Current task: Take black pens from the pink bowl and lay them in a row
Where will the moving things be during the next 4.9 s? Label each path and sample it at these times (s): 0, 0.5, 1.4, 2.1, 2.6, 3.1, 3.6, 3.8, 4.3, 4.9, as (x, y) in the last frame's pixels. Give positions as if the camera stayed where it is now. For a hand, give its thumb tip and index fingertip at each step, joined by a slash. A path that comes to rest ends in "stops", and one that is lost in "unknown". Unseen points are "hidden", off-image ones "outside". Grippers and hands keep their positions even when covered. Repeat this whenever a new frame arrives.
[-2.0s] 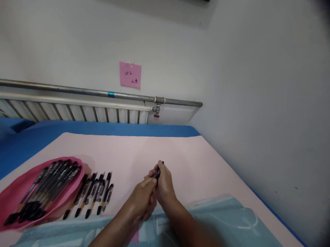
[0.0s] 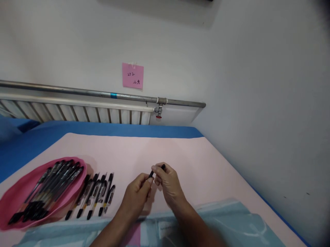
black pen with clear barrel: (147, 180) (147, 179) (147, 180) (146, 180) (148, 180) (147, 181) (127, 177) (117, 183) (115, 190) (115, 193)
black and clear pen cap: (163, 167) (163, 166) (163, 167) (163, 167) (176, 163) (168, 168) (186, 156) (180, 157) (173, 159) (136, 164)
thin ink refill: hidden hidden hidden hidden (155, 169) (154, 171) (167, 160) (162, 163) (154, 170) (118, 191)
left hand: (154, 176)/(154, 184) (153, 177)/(154, 184) (152, 177)/(153, 184) (151, 177)/(151, 184) (152, 179)/(151, 186) (152, 179)/(152, 185) (133, 173)/(134, 180) (121, 171)/(121, 177) (120, 177)/(117, 182) (109, 173)/(112, 172)
right hand: (153, 166)/(156, 169) (155, 165)/(154, 166) (154, 165)/(154, 168) (153, 166)/(152, 165) (167, 157)/(167, 160) (156, 166)/(160, 166) (175, 151)/(177, 153) (169, 153)/(173, 155) (162, 157)/(166, 158) (128, 169)/(130, 168)

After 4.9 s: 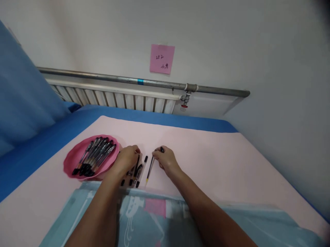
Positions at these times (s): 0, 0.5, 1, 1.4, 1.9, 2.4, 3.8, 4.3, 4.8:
black and clear pen cap: (162, 150) (156, 153) (154, 159) (154, 159) (154, 163) (150, 170) (153, 169) (150, 167) (147, 169)
thin ink refill: (150, 169) (146, 171) (145, 172) (145, 170) (147, 171) (145, 164) stops
right hand: (154, 153)/(156, 153) (152, 156)/(152, 157) (149, 160)/(148, 161) (149, 160)/(147, 161) (150, 165)/(146, 167) (148, 172)/(142, 174) (151, 172)/(145, 175) (155, 167)/(149, 166) (150, 168)/(146, 168)

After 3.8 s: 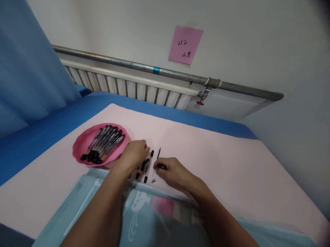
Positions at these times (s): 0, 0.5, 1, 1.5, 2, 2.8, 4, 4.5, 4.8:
black and clear pen cap: (161, 166) (158, 164) (156, 165) stops
black pen with clear barrel: hidden hidden hidden hidden hidden hidden (176, 158) (187, 159) (192, 169)
black and clear pen cap: hidden hidden hidden hidden hidden hidden (182, 145) (214, 163) (210, 162)
left hand: (147, 147)/(145, 149) (147, 148)/(145, 150) (147, 147)/(145, 149) (144, 142)/(143, 144) (112, 129)/(114, 132) (113, 133)/(113, 135) (181, 152)/(184, 149) (191, 161)/(193, 161) (198, 169)/(196, 175)
right hand: (160, 169)/(154, 172) (165, 165)/(158, 162) (160, 165)/(154, 164) (159, 160)/(154, 161) (167, 152)/(163, 151) (169, 153)/(165, 154) (180, 139)/(177, 147) (207, 158)/(208, 160) (199, 156)/(200, 164)

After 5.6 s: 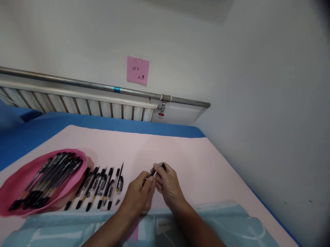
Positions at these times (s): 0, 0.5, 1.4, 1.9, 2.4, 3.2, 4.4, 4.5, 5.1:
black pen with clear barrel: (147, 178) (150, 178) (149, 178) (148, 178) (150, 178) (148, 183) (127, 178) (127, 183) (123, 188)
black and clear pen cap: (163, 166) (165, 166) (166, 165) (164, 166) (170, 164) (181, 159) (162, 162) (161, 163) (148, 164)
thin ink refill: hidden hidden hidden hidden (158, 168) (162, 168) (147, 180) (147, 180) (137, 186)
left hand: (153, 176)/(153, 182) (155, 173)/(154, 180) (154, 175)/(153, 181) (153, 174)/(153, 181) (155, 176)/(153, 184) (152, 181)/(153, 188) (135, 170)/(133, 174) (135, 172)/(132, 175) (117, 168)/(118, 169)
right hand: (155, 163)/(155, 169) (156, 162)/(158, 166) (155, 164)/(156, 165) (156, 164)/(156, 164) (159, 161)/(161, 163) (170, 156)/(173, 156) (153, 163)/(155, 163) (153, 164)/(155, 163) (141, 166)/(141, 166)

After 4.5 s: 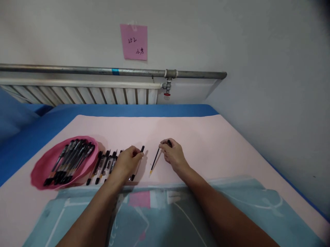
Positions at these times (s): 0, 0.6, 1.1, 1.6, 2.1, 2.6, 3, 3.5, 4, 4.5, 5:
black pen with clear barrel: (137, 163) (128, 167) stops
black and clear pen cap: (169, 143) (154, 146) (141, 144) (137, 148) (126, 163) (126, 158) (118, 164) (116, 165) (118, 160) stops
thin ink refill: (155, 159) (147, 165) (139, 165) (136, 167) (132, 168) stops
left hand: (143, 153)/(141, 156) (126, 151)/(127, 151) (126, 151)/(126, 152) (125, 149)/(124, 152) (124, 150)/(123, 152) (124, 150)/(122, 153) (124, 150)/(122, 153) (124, 150)/(122, 153) (95, 143)/(97, 146) (84, 152)/(84, 152) (119, 135)/(121, 142)
right hand: (161, 145)/(162, 144) (149, 148)/(149, 148) (141, 147)/(142, 148) (140, 151)/(139, 152) (140, 166)/(140, 170) (139, 161)/(138, 162) (142, 169)/(136, 162) (141, 169)/(138, 168) (142, 156)/(141, 158) (146, 152)/(145, 155) (145, 139)/(142, 145)

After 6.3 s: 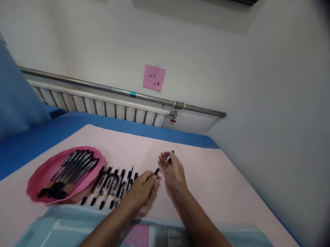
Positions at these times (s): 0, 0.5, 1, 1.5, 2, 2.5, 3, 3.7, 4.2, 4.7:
black pen with clear barrel: (153, 177) (160, 183) (160, 184) (159, 183) (159, 183) (159, 183) (159, 184) (158, 185) (141, 179) (142, 191)
black and clear pen cap: (170, 156) (175, 173) (176, 173) (178, 173) (177, 173) (178, 174) (181, 171) (181, 173) (196, 165) (172, 168)
thin ink refill: hidden hidden hidden hidden hidden hidden (167, 173) (166, 174) (176, 167) (156, 182)
left hand: (157, 174)/(158, 178) (165, 181)/(163, 185) (164, 178)/(162, 187) (163, 177)/(160, 186) (163, 176)/(160, 186) (163, 177)/(159, 186) (163, 178)/(161, 187) (163, 179)/(160, 188) (149, 171)/(146, 176) (147, 177)/(145, 183)
right hand: (169, 152)/(166, 154) (166, 169)/(168, 173) (166, 170)/(167, 172) (167, 169)/(167, 171) (167, 169)/(166, 169) (166, 169)/(166, 170) (171, 167)/(170, 167) (168, 170)/(171, 169) (185, 160)/(190, 162) (163, 168)/(167, 168)

